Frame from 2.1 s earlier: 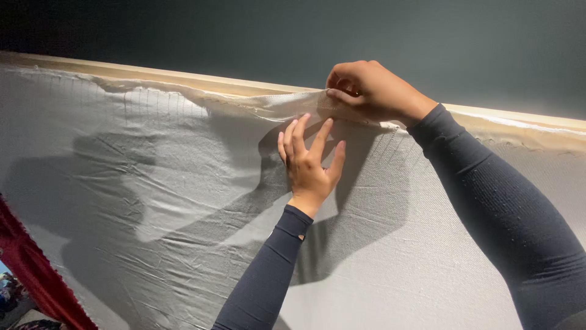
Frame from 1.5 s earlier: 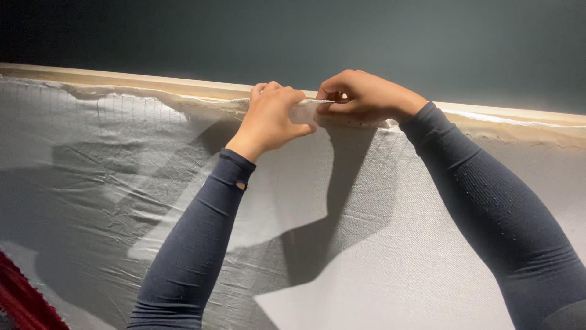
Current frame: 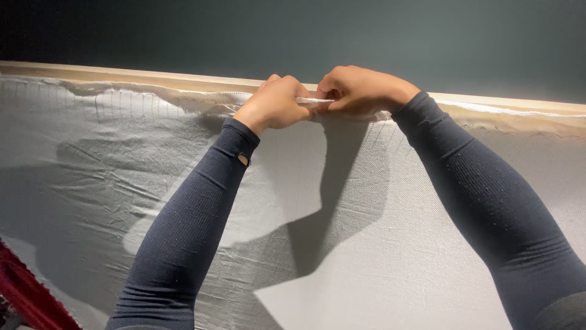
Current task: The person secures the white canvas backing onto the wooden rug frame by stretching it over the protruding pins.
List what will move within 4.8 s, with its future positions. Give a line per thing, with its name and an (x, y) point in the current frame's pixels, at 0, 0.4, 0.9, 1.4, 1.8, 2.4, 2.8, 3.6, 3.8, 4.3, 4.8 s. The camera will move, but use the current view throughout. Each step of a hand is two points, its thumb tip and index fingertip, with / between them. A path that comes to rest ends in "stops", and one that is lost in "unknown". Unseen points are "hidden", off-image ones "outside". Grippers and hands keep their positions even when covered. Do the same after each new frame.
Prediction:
left hand: (309, 116)/(306, 101) (305, 113)/(302, 99) (306, 110)/(304, 108) (303, 113)/(307, 102) (308, 115)/(304, 102) (298, 117)/(289, 101) (297, 113)/(288, 101) (292, 108)/(288, 99) (294, 108)/(284, 99) (285, 111)/(279, 101) (287, 115)/(272, 88)
right hand: (315, 113)/(329, 112) (310, 110)/(329, 111) (312, 110)/(330, 111) (312, 114)/(337, 113) (311, 113)/(334, 111) (322, 111)/(330, 104) (322, 111)/(329, 104) (304, 110)/(321, 107) (308, 110)/(316, 100) (311, 109)/(316, 98) (305, 99)/(316, 100)

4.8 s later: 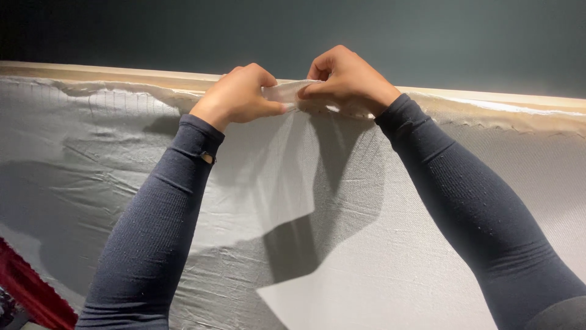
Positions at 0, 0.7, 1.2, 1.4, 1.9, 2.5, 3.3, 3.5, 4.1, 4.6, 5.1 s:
white canvas backing cloth: (299, 211) (294, 212) (294, 213) (293, 213) (296, 212) (299, 211) (317, 209) (319, 208) (322, 210) (315, 208) (309, 208)
left hand: (284, 110)/(269, 82) (275, 99)/(268, 97) (297, 97)/(290, 97) (296, 94)/(288, 96) (303, 90)/(297, 87) (320, 128)/(318, 108) (323, 121)/(318, 112) (322, 119)/(318, 114) (319, 114)/(314, 114) (318, 114)/(314, 116) (322, 113)/(319, 109)
right hand: (301, 93)/(313, 94) (344, 111)/(348, 99) (337, 98)/(347, 95) (337, 108)/(346, 102) (351, 97)/(356, 92) (357, 97)/(364, 93) (374, 102)/(386, 97) (375, 100)/(386, 99) (380, 99)/(387, 99) (361, 96)/(374, 94) (334, 102)/(345, 98)

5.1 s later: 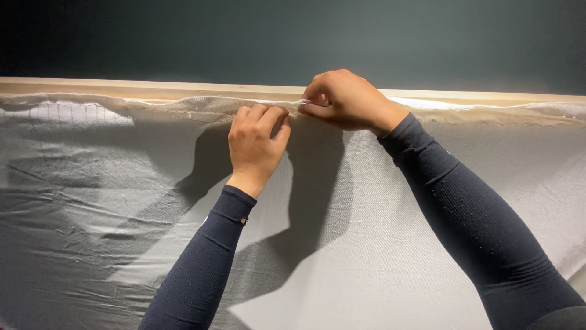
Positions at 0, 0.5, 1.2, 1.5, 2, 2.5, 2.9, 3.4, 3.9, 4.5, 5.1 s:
right hand: (299, 109)/(309, 104) (301, 118)/(315, 105) (304, 113)/(324, 119) (309, 120)/(334, 117) (305, 119)/(321, 116) (308, 112)/(316, 108) (308, 113)/(318, 108) (306, 111)/(316, 108) (305, 109)/(315, 109) (310, 109)/(317, 100) (304, 108)/(321, 110)

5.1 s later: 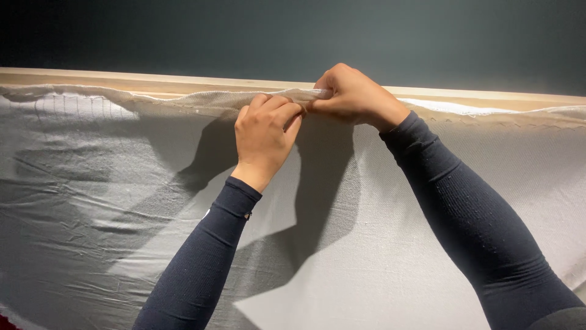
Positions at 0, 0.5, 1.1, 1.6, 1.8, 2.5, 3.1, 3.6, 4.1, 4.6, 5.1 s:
right hand: (307, 105)/(325, 108) (308, 102)/(334, 116) (309, 113)/(323, 108) (309, 102)/(341, 110) (313, 107)/(340, 108) (309, 118)/(321, 112) (313, 114)/(319, 111) (313, 114)/(324, 112) (315, 113)/(325, 109) (314, 113)/(321, 111) (312, 110)/(318, 109)

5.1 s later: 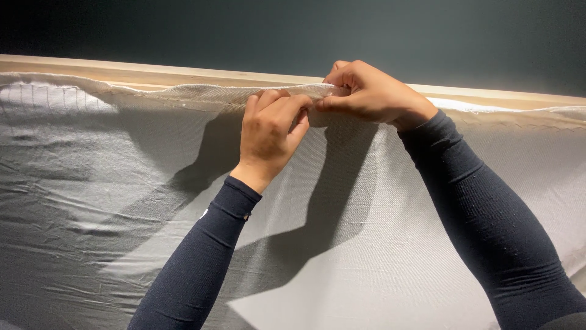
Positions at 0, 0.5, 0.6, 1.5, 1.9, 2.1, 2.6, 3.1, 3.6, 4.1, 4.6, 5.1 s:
left hand: (307, 112)/(307, 108) (309, 113)/(308, 108) (310, 114)/(309, 106) (317, 116)/(309, 117) (316, 117)/(311, 121) (317, 117)/(313, 121) (314, 118)/(310, 110) (314, 120)/(319, 108) (316, 118)/(318, 108) (317, 116)/(318, 105) (317, 117)/(317, 109) (319, 120)/(318, 112)
right hand: (316, 104)/(322, 102) (318, 103)/(328, 104) (316, 105)/(328, 106) (321, 109)/(334, 107) (323, 108)/(331, 99) (324, 108)/(333, 98) (321, 102)/(334, 102) (325, 123)/(344, 110) (330, 117)/(345, 115) (330, 110)/(356, 109) (329, 113)/(343, 108) (332, 115)/(351, 114)

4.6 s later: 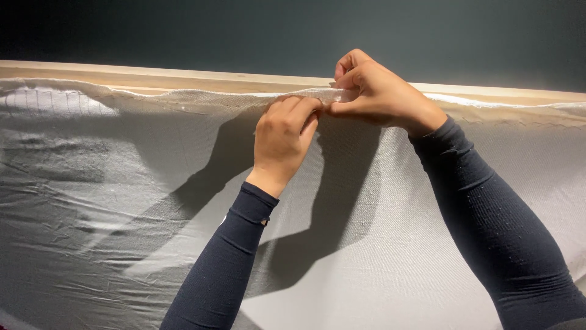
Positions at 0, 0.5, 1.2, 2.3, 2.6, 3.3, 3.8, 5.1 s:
right hand: (329, 111)/(343, 106) (332, 113)/(352, 111) (336, 105)/(350, 105) (334, 103)/(355, 107) (333, 121)/(341, 107) (337, 116)/(344, 111) (340, 117)/(347, 111) (339, 114)/(349, 103)

